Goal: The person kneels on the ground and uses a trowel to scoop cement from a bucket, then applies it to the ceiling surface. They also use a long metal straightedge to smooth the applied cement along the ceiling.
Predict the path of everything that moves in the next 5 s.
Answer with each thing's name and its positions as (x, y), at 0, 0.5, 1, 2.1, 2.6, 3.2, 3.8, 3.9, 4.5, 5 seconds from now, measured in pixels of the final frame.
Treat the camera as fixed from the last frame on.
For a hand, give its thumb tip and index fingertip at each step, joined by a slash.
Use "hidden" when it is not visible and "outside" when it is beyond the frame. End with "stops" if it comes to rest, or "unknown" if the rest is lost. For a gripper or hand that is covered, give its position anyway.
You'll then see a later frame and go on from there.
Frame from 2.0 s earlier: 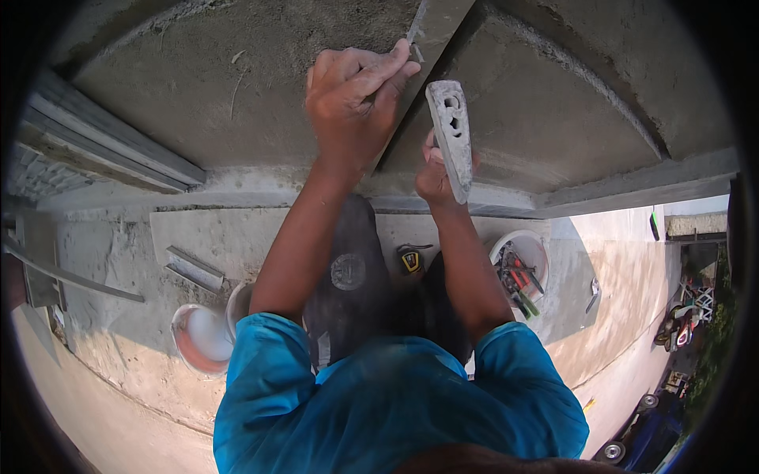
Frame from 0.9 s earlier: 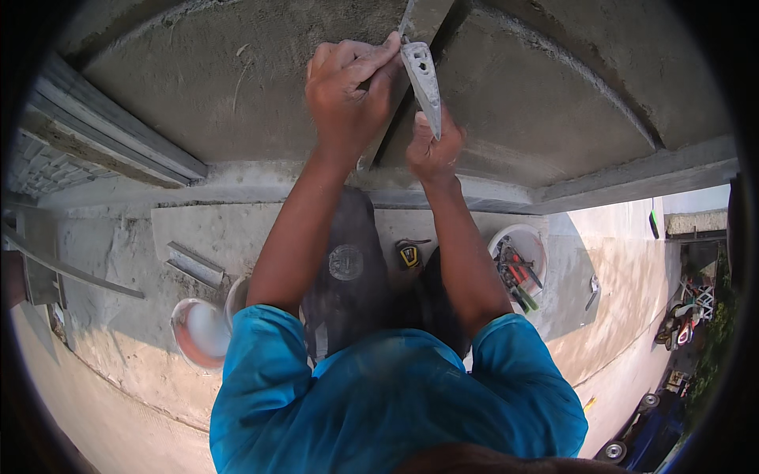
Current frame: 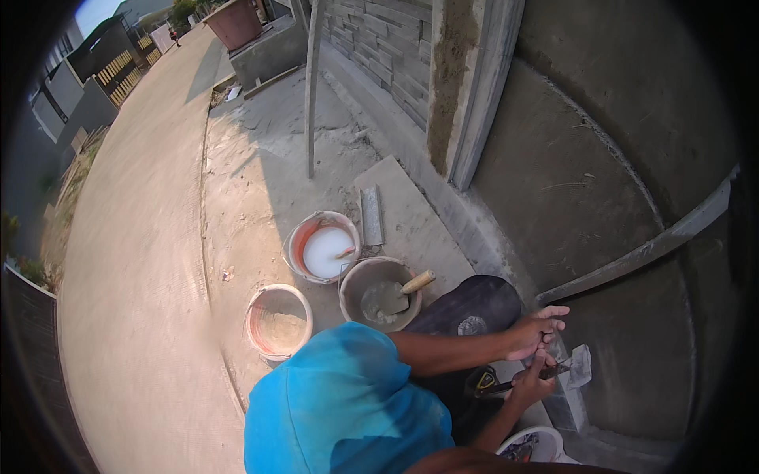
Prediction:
cement-crusted hatchet hammer: (548, 373) (510, 406) (513, 400) (511, 387) (500, 390) (516, 376) (557, 338) stops
small steel nail: hidden (515, 381) (514, 380) (553, 286) (540, 292) hidden hidden hidden hidden hidden
left hand: (558, 328)/(566, 311) (510, 369)/(527, 351) (510, 365)/(510, 373) (547, 295)/(550, 296) (539, 297)/(542, 296) stops
right hand: (543, 352)/(540, 354) (500, 388)/(501, 389) (505, 382)/(506, 381) (502, 390)/(508, 392) (491, 393)/(496, 397) (513, 381)/(521, 382) (546, 341)/(557, 335) stops

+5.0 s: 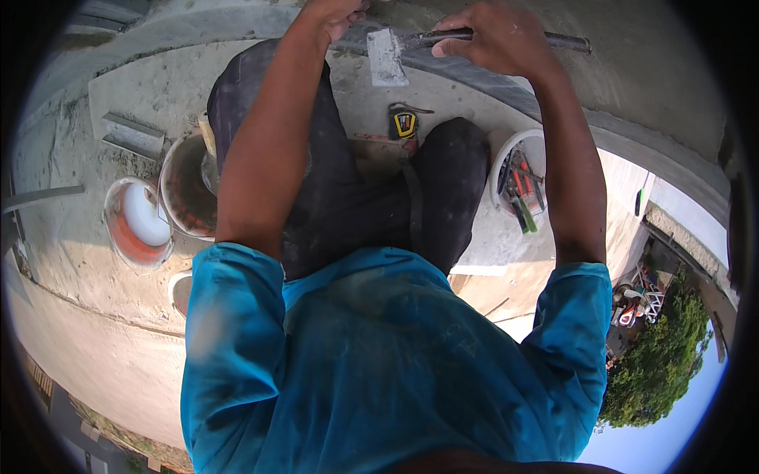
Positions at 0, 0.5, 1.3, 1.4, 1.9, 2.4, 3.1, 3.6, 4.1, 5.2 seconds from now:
cement-crusted hatchet hammer: (457, 38) (456, 34) (471, 74) (470, 85) (474, 62) (476, 15) (467, 9) (466, 25) (465, 25) outside
right hand: (451, 48)/(453, 30) (448, 43)/(450, 25) (455, 85)/(458, 64) (452, 94)/(453, 75) (449, 75)/(455, 55) (457, 30)/(454, 17) (461, 27)/(464, 17) (460, 42)/(459, 25) (467, 34)/(464, 22) (468, 15)/(461, 5)

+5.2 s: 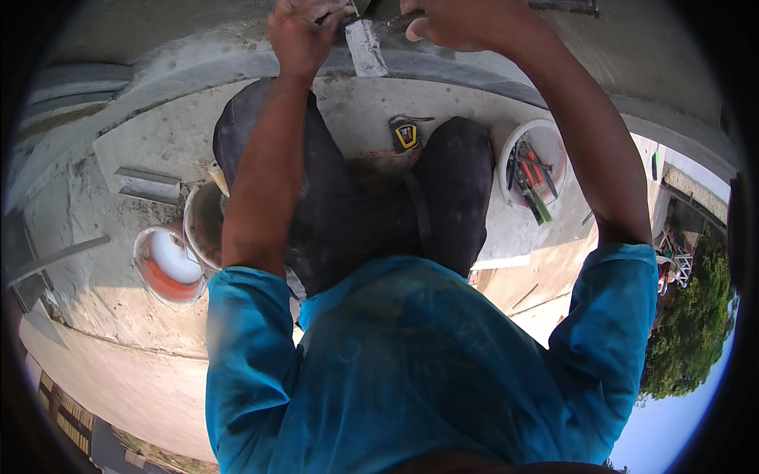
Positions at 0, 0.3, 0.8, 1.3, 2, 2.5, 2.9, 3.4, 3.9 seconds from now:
cement-crusted hatchet hammer: (421, 19) (409, 33) (409, 28) (405, 38) (418, 103) (410, 100) stops
plumb bob with string: (391, 155) (391, 155) (391, 155) (391, 155) (391, 155) (391, 155) (391, 155) (391, 155) (407, 159)
left hand: (341, 12)/(340, 9) (341, 11)/(341, 6) (344, 10)/(343, 5) (342, 10)/(340, 6) (343, 6)/outside (335, 69)/(334, 48) (431, 124)/(442, 101) (384, 115)/(379, 107) (355, 166)/(346, 161)
right hand: (435, 28)/(427, 17) (431, 34)/(428, 21) (427, 32)/(423, 18) (425, 28)/(418, 16) (402, 111)/(398, 92) (377, 94)/(369, 93) (416, 137)/(413, 129) (490, 151)/(499, 140) (424, 170)/(435, 170)

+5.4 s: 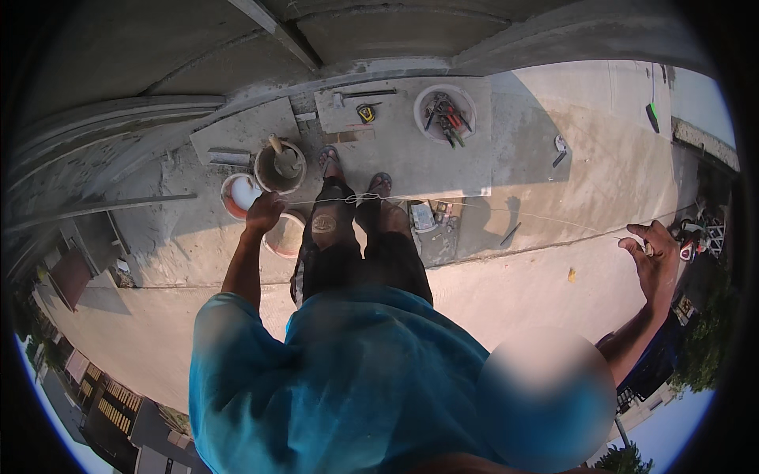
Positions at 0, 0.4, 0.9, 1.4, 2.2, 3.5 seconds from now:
plumb bob with string: (356, 199) (223, 217) (229, 166) (233, 167) (244, 194) (58, 289)
left hand: (282, 204)/(279, 197) (250, 191)/(244, 189) (264, 160)/(261, 157) (283, 153)/(280, 151) (287, 162)/(284, 159) (276, 91)/(281, 88)

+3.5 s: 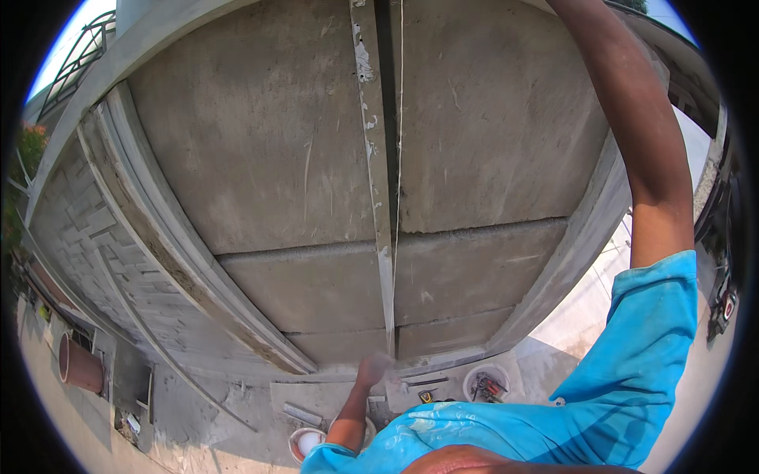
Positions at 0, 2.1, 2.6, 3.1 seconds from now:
plumb bob with string: (390, 359) (395, 352) (396, 351) (394, 336)
left hand: (387, 361)/(390, 360) (397, 331)/(396, 330) stops

